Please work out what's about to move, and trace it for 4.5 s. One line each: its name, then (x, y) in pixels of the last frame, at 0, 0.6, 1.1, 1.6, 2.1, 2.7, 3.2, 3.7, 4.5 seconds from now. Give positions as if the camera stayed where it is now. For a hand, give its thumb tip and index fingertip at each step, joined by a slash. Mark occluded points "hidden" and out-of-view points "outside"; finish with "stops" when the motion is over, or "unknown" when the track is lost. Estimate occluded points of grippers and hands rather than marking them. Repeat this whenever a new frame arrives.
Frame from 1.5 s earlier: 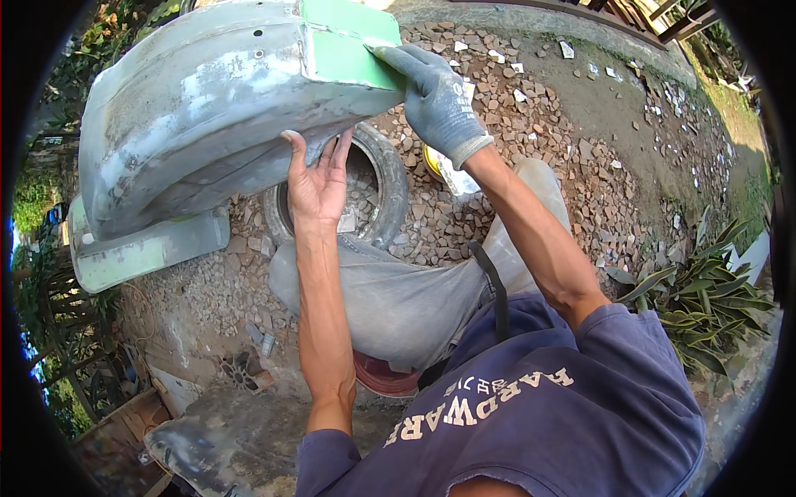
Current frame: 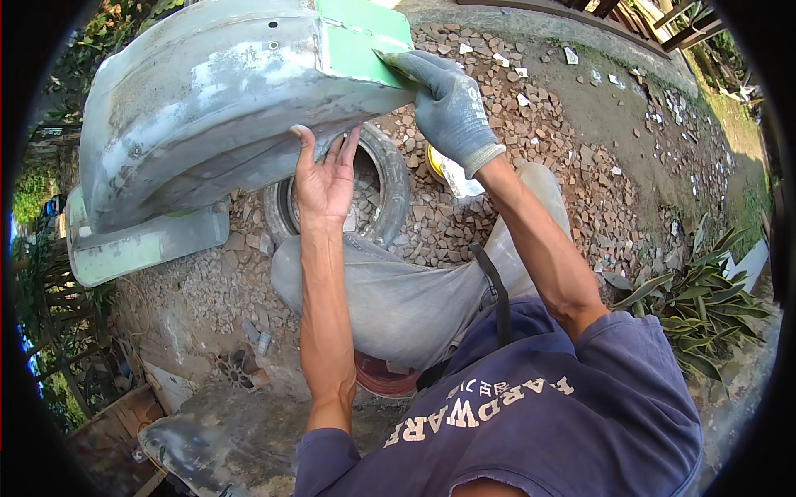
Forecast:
flat metal putty spreader: (394, 65) (439, 113) (425, 158) (395, 34) (386, 33) (379, 67) (419, 80) (400, 49) (422, 75)
right hand: (423, 84)/(389, 58) (457, 114)/(439, 94) (440, 157)/(416, 141) (419, 45)/(397, 29) (408, 43)/(388, 29) (414, 94)/(381, 62) (450, 108)/(431, 76) (422, 66)/(399, 44) (452, 101)/(430, 73)

